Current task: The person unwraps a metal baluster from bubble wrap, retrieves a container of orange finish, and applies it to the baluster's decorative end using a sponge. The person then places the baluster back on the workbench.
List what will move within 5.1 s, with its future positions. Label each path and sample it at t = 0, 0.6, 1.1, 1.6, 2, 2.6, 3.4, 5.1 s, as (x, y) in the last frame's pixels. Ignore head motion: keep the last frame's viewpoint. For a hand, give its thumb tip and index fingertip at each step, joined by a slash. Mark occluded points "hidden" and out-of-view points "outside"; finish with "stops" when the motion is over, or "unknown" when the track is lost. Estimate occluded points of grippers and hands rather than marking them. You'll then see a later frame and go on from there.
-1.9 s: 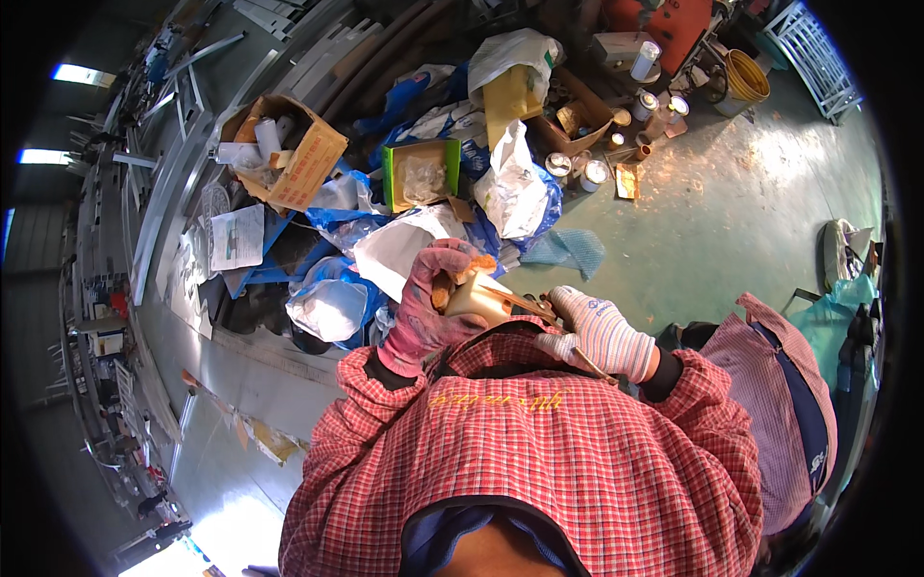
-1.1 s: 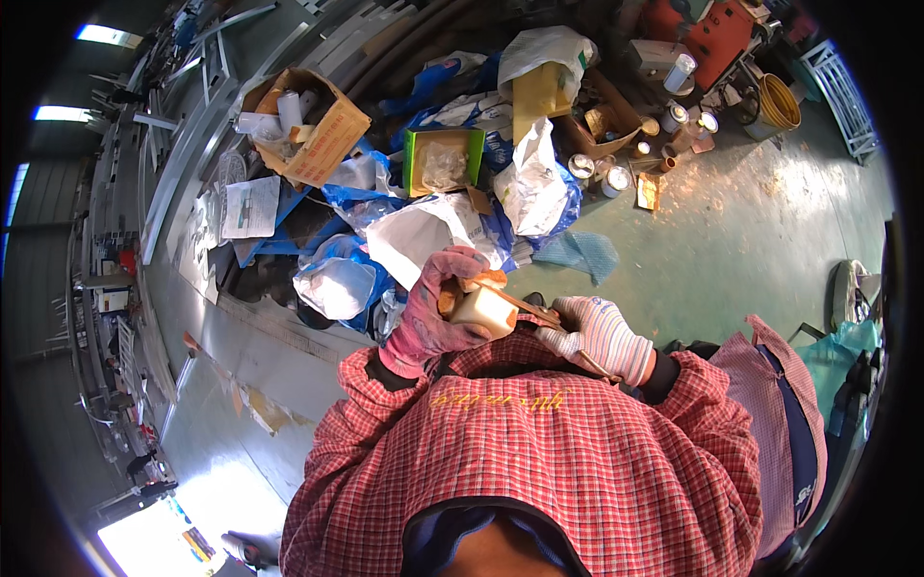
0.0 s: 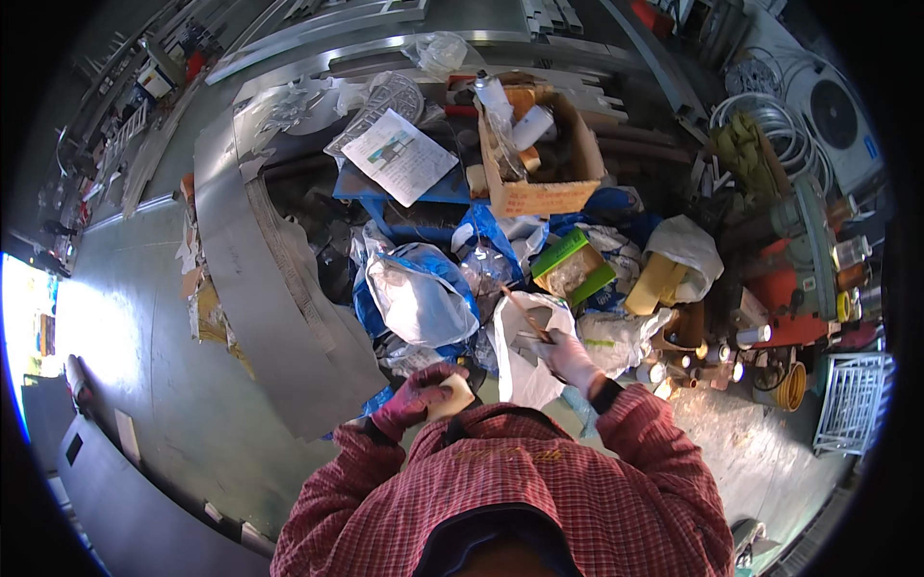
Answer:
metal scissors: (534, 325) (456, 177) (433, 176) (433, 176) (433, 176) (433, 176) hidden hidden
pale yellow sponge: (450, 397) (402, 404) (403, 381) (464, 353) (538, 362) (599, 426) (706, 509) (807, 427)
orange-stained sponge scrap: hidden hidden hidden hidden hidden hidden (699, 510) (801, 445)
left hand: (447, 397)/(462, 374) (395, 397)/(398, 388) (398, 374)/(395, 365) (438, 331)/(448, 337) (496, 347)/(491, 344) (589, 427)/(591, 413) (693, 508)/(705, 491) (811, 421)/(808, 425)
right hand: (531, 343)/(540, 339) (443, 187)/(447, 191) (419, 226)/(409, 227) (465, 348)/(461, 338) (545, 353)/(541, 333) (610, 429)/(614, 411) (708, 524)/(710, 509) (801, 447)/(801, 442)

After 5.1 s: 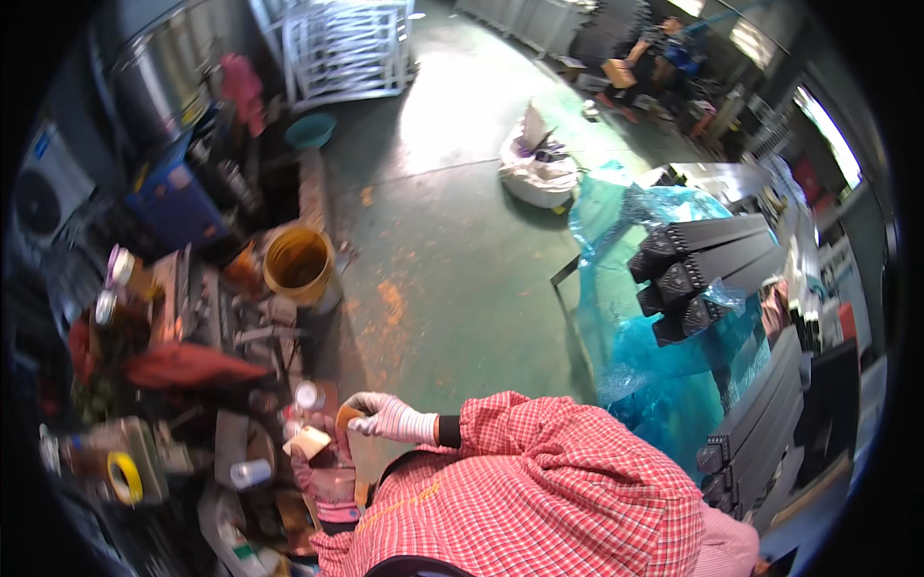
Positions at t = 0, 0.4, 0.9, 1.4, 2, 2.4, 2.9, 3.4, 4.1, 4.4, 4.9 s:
pale yellow sponge: (308, 443) (345, 306) (430, 188) (502, 136) (565, 106) (598, 120) (649, 150) (678, 156) (695, 157) (703, 163) (690, 168)
orange-stained sponge scrap: (348, 418) (416, 292) (492, 216) (554, 166) (613, 164) (633, 183) (662, 209) (700, 212) (747, 232) (750, 249) (796, 287)
left hand: (293, 453)/(305, 427) (350, 305)/(343, 290) (434, 189)/(434, 180) (509, 136)/(505, 134) (572, 108)/(570, 109) (603, 121)/(602, 124) (654, 153)/(652, 155) (683, 159)/(681, 161) (698, 159)/(696, 160) (705, 165)/(703, 165) (695, 170)/(688, 175)
right hand: (350, 428)/(343, 415) (411, 294)/(411, 290) (489, 216)/(488, 213) (555, 166)/(555, 161) (613, 161)/(617, 165) (633, 180)/(636, 185) (662, 206)/(666, 215) (700, 209)/(700, 214) (746, 228)/(747, 233) (749, 247)/(749, 249) (790, 281)/(791, 283)

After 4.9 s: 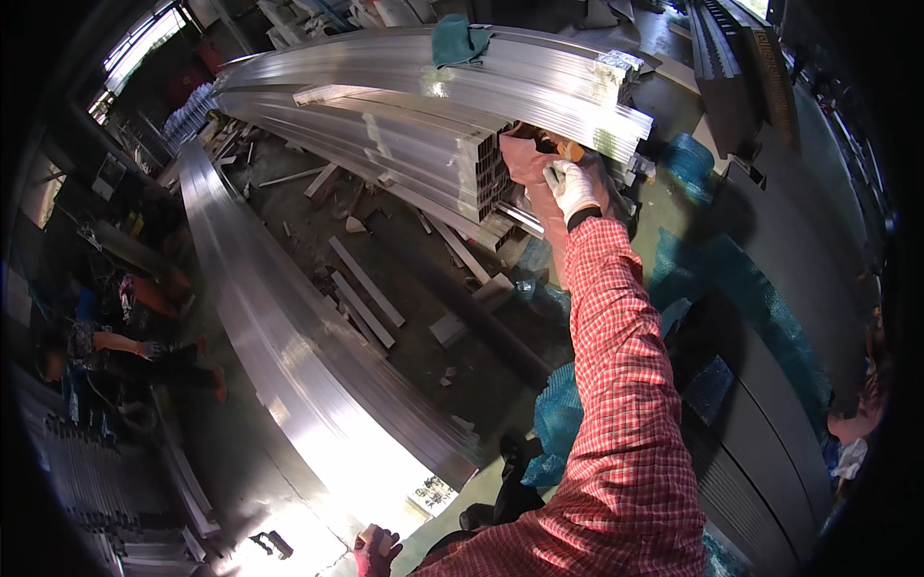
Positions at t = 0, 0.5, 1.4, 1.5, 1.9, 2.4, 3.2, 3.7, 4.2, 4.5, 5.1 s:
pale yellow sponge: (367, 538) (371, 520) outside outside outside hidden hidden hidden (794, 551) (791, 530) (774, 505)
left hand: (367, 532)/(375, 526) (387, 518)/(372, 510) outside outside outside unknown
right hand: (553, 168)/(556, 167) (486, 381)/(483, 375) outside outside outside unknown

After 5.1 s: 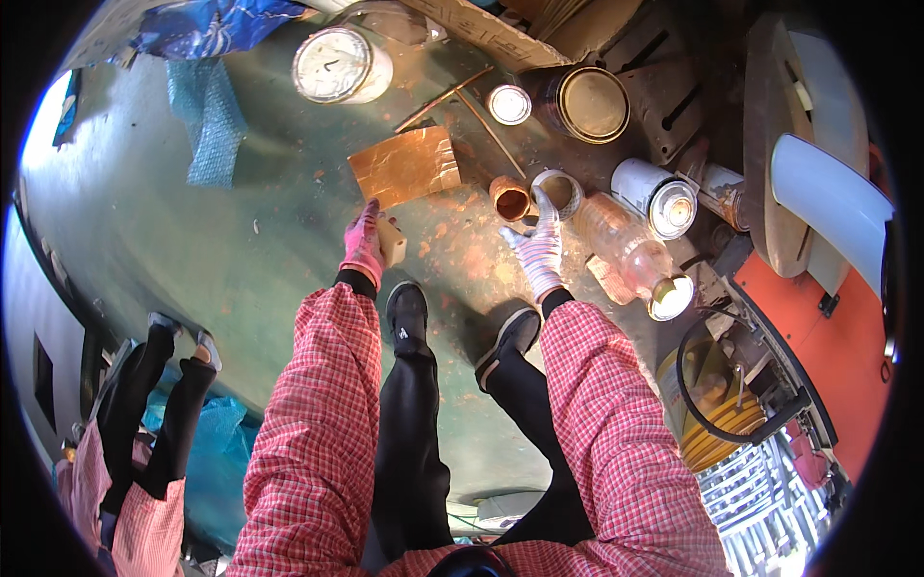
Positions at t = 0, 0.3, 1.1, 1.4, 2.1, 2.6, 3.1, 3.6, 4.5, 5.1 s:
pale yellow sponge: (390, 242) (384, 231) outside hidden hidden hidden hidden hidden hidden hidden
gold-painted rectangular palette: (404, 166) (404, 163) outside hidden hidden hidden hidden hidden hidden hidden
left hand: (374, 197)/(376, 205) (373, 190)/(374, 192) outside/(279, 567) unknown

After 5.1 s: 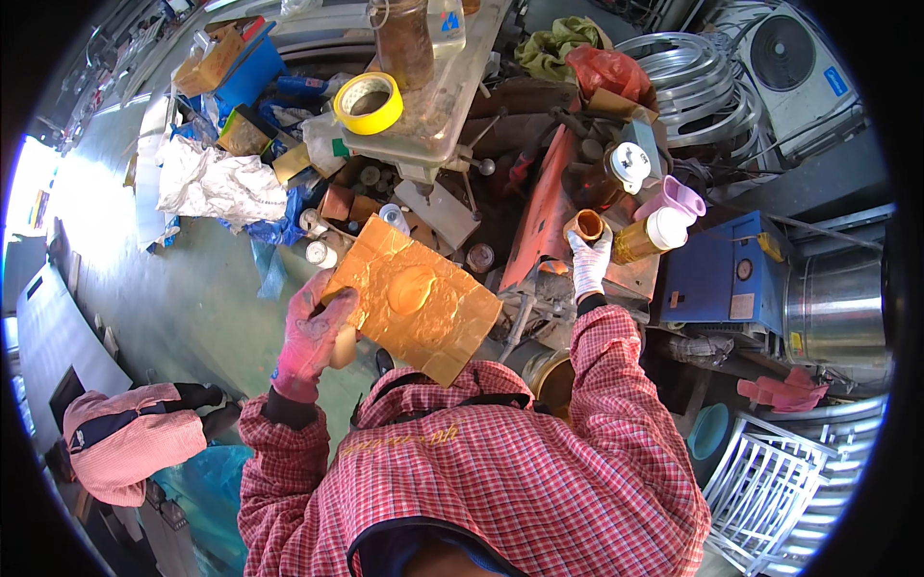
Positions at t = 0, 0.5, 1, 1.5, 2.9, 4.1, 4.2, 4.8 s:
pale yellow sponge: (342, 345) (356, 351) (368, 408) (293, 456) (216, 558) outside outside outside
gold-painted rectangular palette: (413, 299) (419, 305) (348, 330) (244, 416) outside outside outside outside
left hand: (351, 296)/(355, 283) (363, 303)/(361, 281) (332, 359)/(348, 338) (247, 441)/(258, 416) outside outside outside outside
right hand: (570, 231)/(595, 217) (520, 282)/(486, 285) (396, 331)/(390, 328) (302, 482)/(287, 446) (216, 559)/(208, 557) outside outside outside

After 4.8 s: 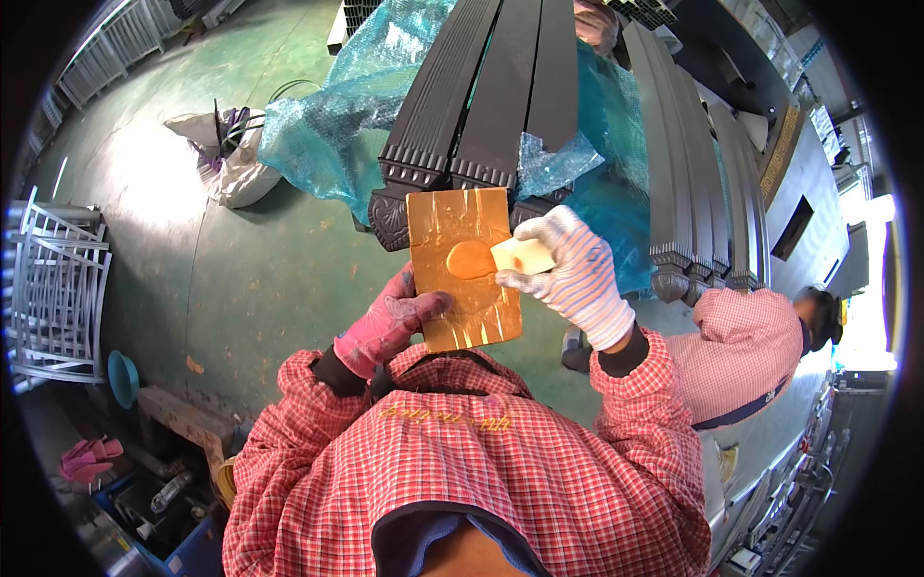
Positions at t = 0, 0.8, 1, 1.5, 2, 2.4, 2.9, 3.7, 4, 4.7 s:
pale yellow sponge: (523, 257) (548, 238) (571, 232) (546, 218) (529, 215) (533, 220) (540, 244) (509, 241) (500, 260) (528, 218)
gold-painted rectangular palette: (465, 268) (412, 267) (401, 267) (385, 261) (384, 252) (388, 248) (394, 248) (437, 259) (441, 262) (400, 251)
left hand: (448, 296)/(449, 258) (401, 301)/(397, 267) (393, 303)/(389, 266) (375, 297)/(371, 265) (371, 288)/(373, 255) (373, 283)/(377, 251) (376, 280)/(381, 249) (418, 287)/(426, 254) (420, 289)/(427, 256) (386, 282)/(388, 248)
right hand: (506, 276)/(527, 238) (539, 245)/(558, 220) (557, 239)/(568, 220) (536, 225)/(545, 207) (531, 224)/(544, 204) (535, 228)/(544, 214) (540, 259)/(551, 237) (505, 261)/(516, 211) (511, 269)/(512, 224) (533, 226)/(542, 204)

